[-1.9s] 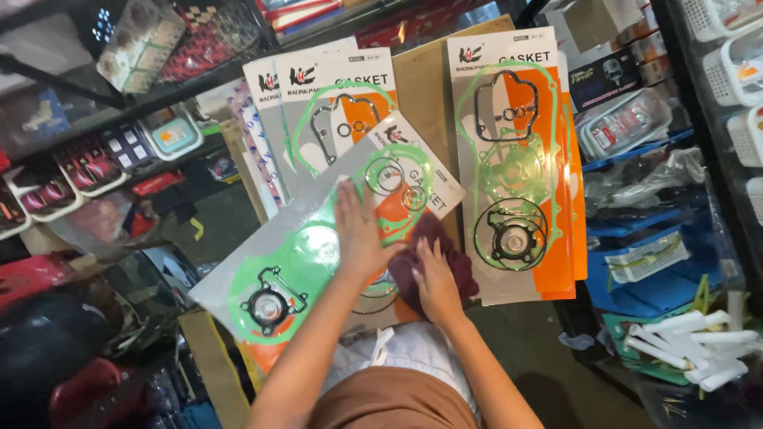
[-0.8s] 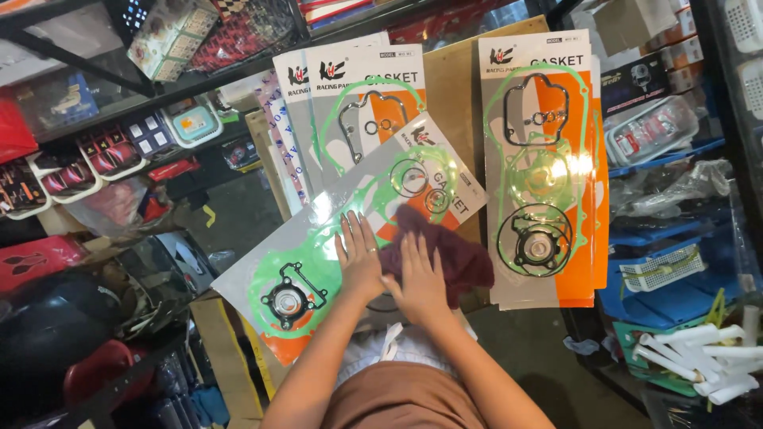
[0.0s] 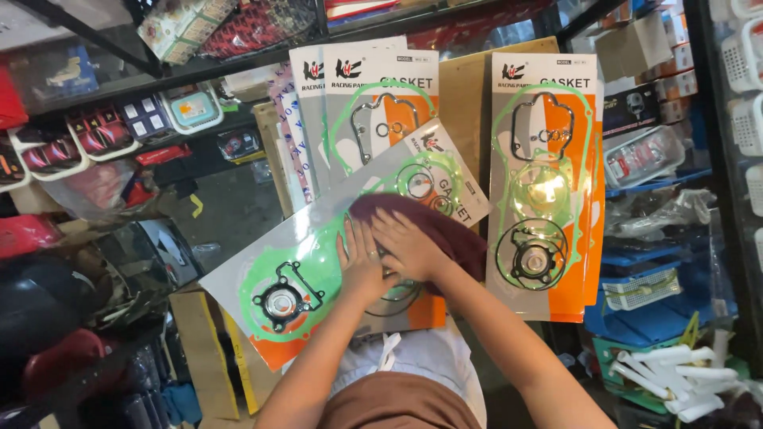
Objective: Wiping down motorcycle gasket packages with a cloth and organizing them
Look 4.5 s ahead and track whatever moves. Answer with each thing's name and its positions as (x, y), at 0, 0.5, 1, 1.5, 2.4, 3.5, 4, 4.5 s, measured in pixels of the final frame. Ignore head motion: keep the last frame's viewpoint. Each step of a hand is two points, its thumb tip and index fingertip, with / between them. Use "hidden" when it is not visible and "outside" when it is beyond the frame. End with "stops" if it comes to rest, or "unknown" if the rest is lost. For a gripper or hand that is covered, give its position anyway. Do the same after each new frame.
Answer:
maroon cloth: (423, 234) (417, 193) (416, 186) (447, 242) (415, 207) (429, 235) (415, 213) (436, 275)
gasket package with long green gasket: (351, 242) (355, 236) (355, 237) (360, 238) (368, 235) stops
left hand: (397, 279)/(364, 226) (407, 276)/(370, 224) (408, 276)/(367, 223) (399, 276)/(374, 214) (398, 279)/(341, 222) (389, 271)/(339, 221) (396, 275)/(337, 222) (268, 293)/(275, 291)
right hand: (383, 262)/(368, 227) (362, 199)/(374, 160) (351, 182)/(371, 144) (401, 265)/(411, 228) (358, 216)/(363, 179) (390, 282)/(381, 236) (353, 220)/(358, 188) (403, 304)/(393, 288)

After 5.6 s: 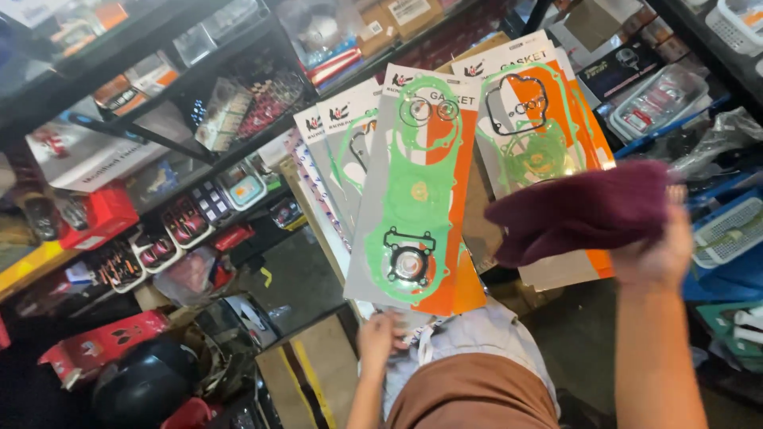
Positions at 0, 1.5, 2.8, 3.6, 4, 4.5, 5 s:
maroon cloth: (581, 212) (470, 224) (447, 241) (409, 156) (408, 203) (404, 181) (406, 196)
gasket package with long green gasket: (414, 191) (399, 226) (406, 217) stops
left hand: (388, 313)/(399, 321) (426, 291)/(384, 256) (421, 294)/(389, 259) (425, 285)/(387, 250) (426, 289)/(390, 255) stops
right hand: (664, 204)/(649, 177) (414, 219)/(418, 190) (405, 268)/(398, 241) (367, 179)/(364, 144) (381, 245)/(358, 217) (368, 212)/(358, 183) (380, 241)/(365, 208)

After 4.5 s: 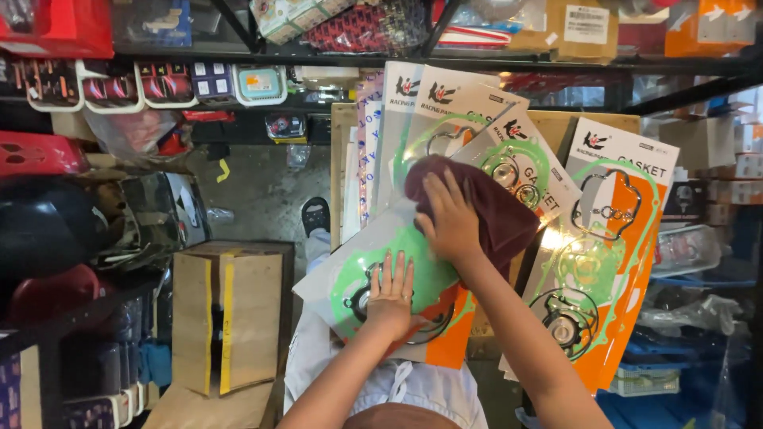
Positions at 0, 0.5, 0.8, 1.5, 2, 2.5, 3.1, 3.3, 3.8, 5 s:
maroon cloth: (475, 212) (469, 230) (459, 225) (470, 213) (468, 214) (472, 213) (491, 207) (506, 180) (498, 201) (499, 208)
gasket package with long green gasket: (439, 236) (437, 235) (435, 234) (429, 244) (433, 243) (435, 244) (445, 238) (435, 239) (423, 249) (404, 256)
left hand: (428, 320)/(409, 263) (426, 319)/(409, 265) (427, 318)/(406, 265) (430, 320)/(414, 264) (438, 313)/(416, 261) (436, 320)/(418, 264) (436, 319)/(417, 265) (424, 318)/(401, 263) (405, 323)/(399, 264) (393, 329)/(371, 273)
right hand: (417, 216)/(427, 181) (414, 254)/(418, 211) (395, 251)/(399, 210) (453, 188)/(459, 160) (429, 208)/(428, 185) (437, 219)/(434, 189) (431, 213)/(438, 176) (456, 160)/(475, 131) (470, 153)/(490, 144) (476, 169)/(501, 152)

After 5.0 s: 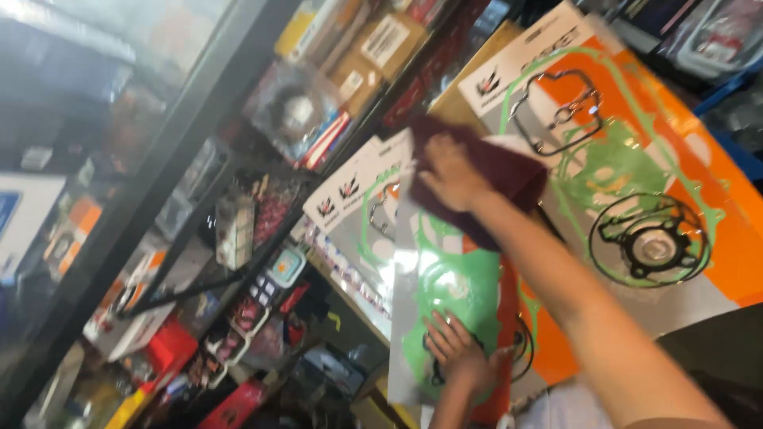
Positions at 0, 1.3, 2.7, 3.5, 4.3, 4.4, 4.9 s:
maroon cloth: (477, 179) (559, 239) (466, 247) (497, 261) (516, 234) (510, 218) (543, 300)
gasket package with long green gasket: (457, 280) (451, 266) (456, 242) (459, 247) (453, 261) (453, 258) (456, 255)
left hand: (505, 348)/(446, 317) (501, 343)/(441, 309) (494, 335)/(451, 306) (504, 331)/(452, 300) (501, 339)/(442, 306) (500, 335)/(440, 302) (492, 340)/(444, 297)
right hand: (426, 176)/(431, 141) (498, 246)/(508, 201) (410, 282)/(398, 248) (467, 306)/(442, 264) (472, 225)/(479, 188) (467, 210)/(477, 177) (506, 343)/(497, 313)

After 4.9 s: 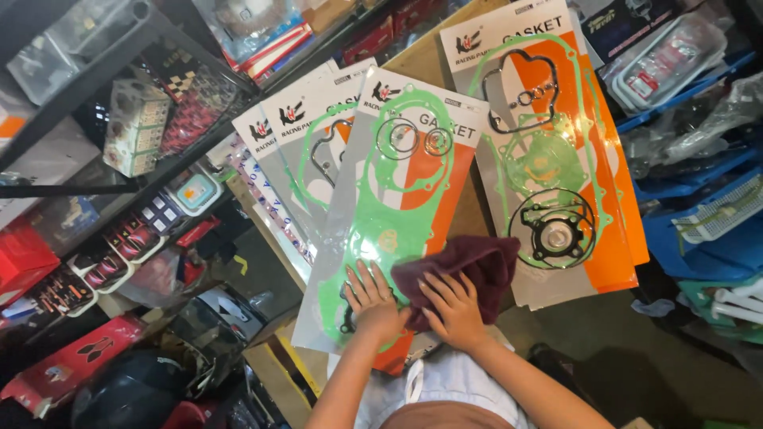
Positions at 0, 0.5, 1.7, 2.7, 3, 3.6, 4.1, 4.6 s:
maroon cloth: (460, 276) (452, 272) (445, 196) (436, 254) (443, 249) (444, 247) (449, 201) (450, 232)
left hand: (410, 310)/(372, 266) (408, 307)/(370, 266) (415, 309)/(368, 272) (401, 318)/(369, 288) (416, 314)/(369, 278) (413, 308)/(371, 271) (407, 308)/(366, 268) (411, 313)/(367, 277)
right hand: (421, 312)/(418, 284) (414, 292)/(407, 265) (402, 156)/(441, 126) (382, 264)/(394, 229) (399, 250)/(409, 213) (398, 250)/(414, 214) (404, 187)/(430, 153) (401, 226)/(422, 189)

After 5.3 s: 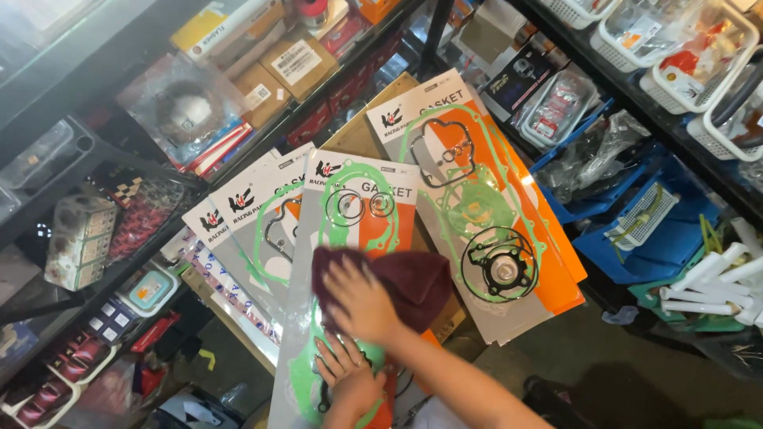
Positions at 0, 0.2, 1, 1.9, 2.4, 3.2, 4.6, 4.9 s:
maroon cloth: (384, 286) (386, 233) (404, 284) (404, 262) (401, 269) (376, 278) (357, 304) (351, 355)
gasket package with long green gasket: (345, 292) (352, 293) (349, 289) (345, 289) (339, 281) (332, 284) (335, 270) (333, 272)
left hand: (383, 372)/(342, 338) (396, 362)/(340, 335) (391, 367)/(339, 339) (388, 366)/(336, 331) (378, 359)/(329, 325) (320, 421)/(322, 428) (314, 405)/(318, 416) (313, 405)/(316, 418)
right hand: (330, 308)/(326, 274) (344, 235)/(348, 200) (355, 286)/(361, 250) (398, 216)/(420, 189) (370, 285)/(385, 247) (348, 312)/(338, 303) (367, 342)/(360, 338) (363, 353)/(354, 336)

